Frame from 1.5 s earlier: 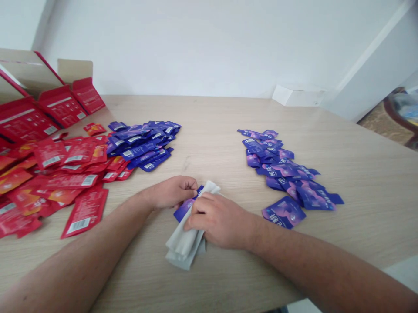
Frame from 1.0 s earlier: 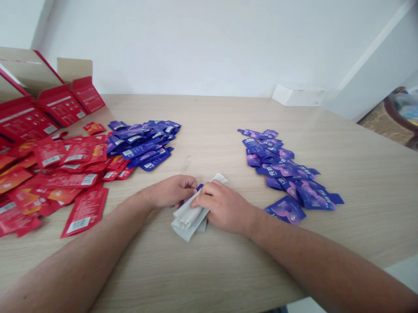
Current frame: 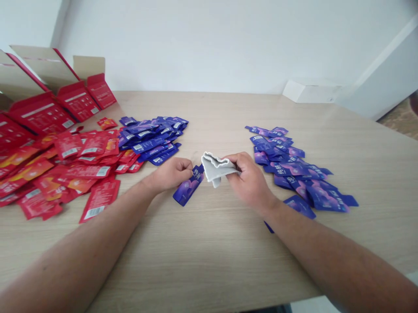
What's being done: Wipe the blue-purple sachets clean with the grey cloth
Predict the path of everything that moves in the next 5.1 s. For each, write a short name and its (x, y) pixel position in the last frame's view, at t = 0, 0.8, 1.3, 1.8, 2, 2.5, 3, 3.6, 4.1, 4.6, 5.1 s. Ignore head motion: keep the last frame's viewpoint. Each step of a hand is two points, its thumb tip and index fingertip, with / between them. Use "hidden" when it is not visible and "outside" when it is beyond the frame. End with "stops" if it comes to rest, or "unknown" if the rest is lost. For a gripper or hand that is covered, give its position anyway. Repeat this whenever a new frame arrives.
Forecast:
folded grey cloth: (218, 169) (221, 165) (214, 172) (207, 190) (198, 208) (194, 217) (204, 198) (195, 218) (202, 202) (203, 199) (196, 215)
blue-purple sachet: (188, 186) (196, 199) (195, 198) (195, 206) (190, 199) (192, 199) (195, 194) (192, 199) (195, 193) (197, 192) (192, 199)
left hand: (193, 175)/(190, 179) (205, 198)/(194, 181) (199, 187)/(196, 190) (196, 192)/(197, 195) (200, 189)/(198, 195) (201, 189)/(198, 194) stops
right hand: (229, 169)/(222, 162) (231, 166)/(226, 161) (226, 172)/(219, 165) (219, 189)/(206, 185) (208, 205)/(195, 206) (203, 211)/(193, 212) (210, 202)/(197, 202) (204, 211)/(194, 212) (209, 205)/(197, 204) (212, 202)/(198, 200) (207, 209)/(194, 209)

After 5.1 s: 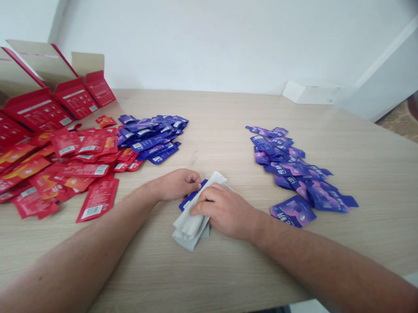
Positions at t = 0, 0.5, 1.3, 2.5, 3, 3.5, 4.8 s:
folded grey cloth: (197, 215) (201, 206) (203, 201) (203, 200) (198, 213) (202, 201) (197, 213)
blue-purple sachet: (193, 198) (194, 194) (198, 190) (199, 189) (193, 196) (198, 190) (193, 197)
right hand: (208, 209)/(195, 209) (210, 206)/(197, 205) (212, 203)/(199, 201) (212, 203)/(199, 200) (209, 209)/(196, 208) (211, 205)/(198, 202) (209, 209)/(196, 207)

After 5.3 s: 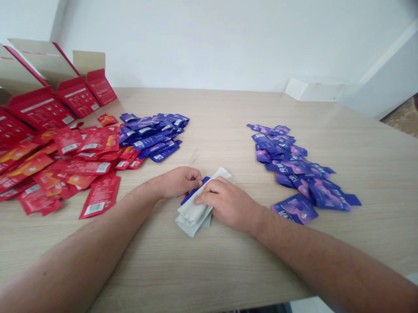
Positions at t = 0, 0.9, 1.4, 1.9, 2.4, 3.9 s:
folded grey cloth: (199, 205) (203, 195) (197, 209) (201, 200) (207, 191) (193, 224)
blue-purple sachet: (194, 193) (201, 190) (194, 193) (201, 188) (196, 205) (192, 196)
right hand: (211, 203)/(198, 202) (212, 200)/(197, 196) (209, 206)/(194, 204) (209, 204)/(195, 202) (217, 195)/(203, 192) (202, 215)/(190, 217)

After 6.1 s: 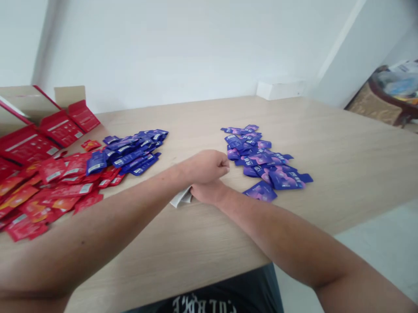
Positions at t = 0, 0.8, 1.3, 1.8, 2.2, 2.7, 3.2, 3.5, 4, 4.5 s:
folded grey cloth: (184, 197) (184, 193) (185, 191) (199, 154) (174, 189) (170, 195) (175, 192) (173, 195) (173, 194) (166, 212)
blue-purple sachet: (260, 192) (269, 193) (197, 146) (160, 188) (171, 201) (174, 189) (172, 205) (172, 202) stops
left hand: (226, 170)/(225, 173) (265, 190)/(260, 191) (188, 140)/(183, 146) (157, 180)/(153, 182) (171, 186)/(168, 192) (170, 186)/(168, 192) (169, 191)/(167, 195) stops

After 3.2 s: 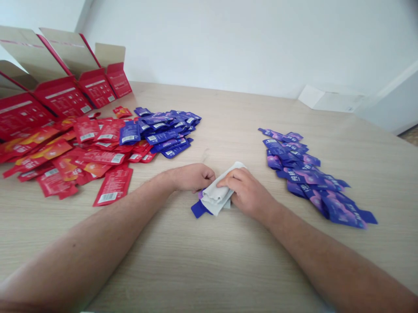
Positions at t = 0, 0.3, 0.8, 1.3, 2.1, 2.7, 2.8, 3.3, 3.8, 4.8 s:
folded grey cloth: (221, 190) (220, 194) (219, 193) (210, 212) (213, 204) (212, 206) (212, 205) (218, 194) (211, 208) (211, 208)
blue-purple sachet: (206, 201) (207, 198) (208, 195) (204, 196) (207, 191) (207, 190) (207, 190) (211, 185) (206, 193) (206, 192)
right hand: (229, 194)/(216, 191) (225, 197)/(213, 196) (226, 197)/(213, 195) (220, 205)/(209, 205) (222, 203)/(210, 202) (223, 203)/(210, 201) (222, 203)/(210, 202) (226, 200)/(213, 196) (223, 203)/(210, 202) (222, 203)/(210, 202)

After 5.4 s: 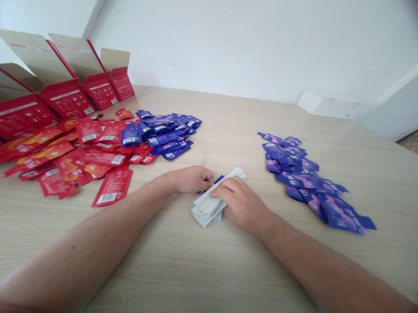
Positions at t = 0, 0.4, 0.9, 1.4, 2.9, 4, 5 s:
folded grey cloth: (214, 199) (212, 205) (215, 200) (228, 176) (219, 193) (216, 195) (207, 214)
right hand: (224, 203)/(211, 200) (223, 204)/(211, 201) (224, 203)/(212, 200) (240, 177)/(233, 170) (229, 195)/(217, 191) (226, 201)/(213, 197) (222, 208)/(208, 207)

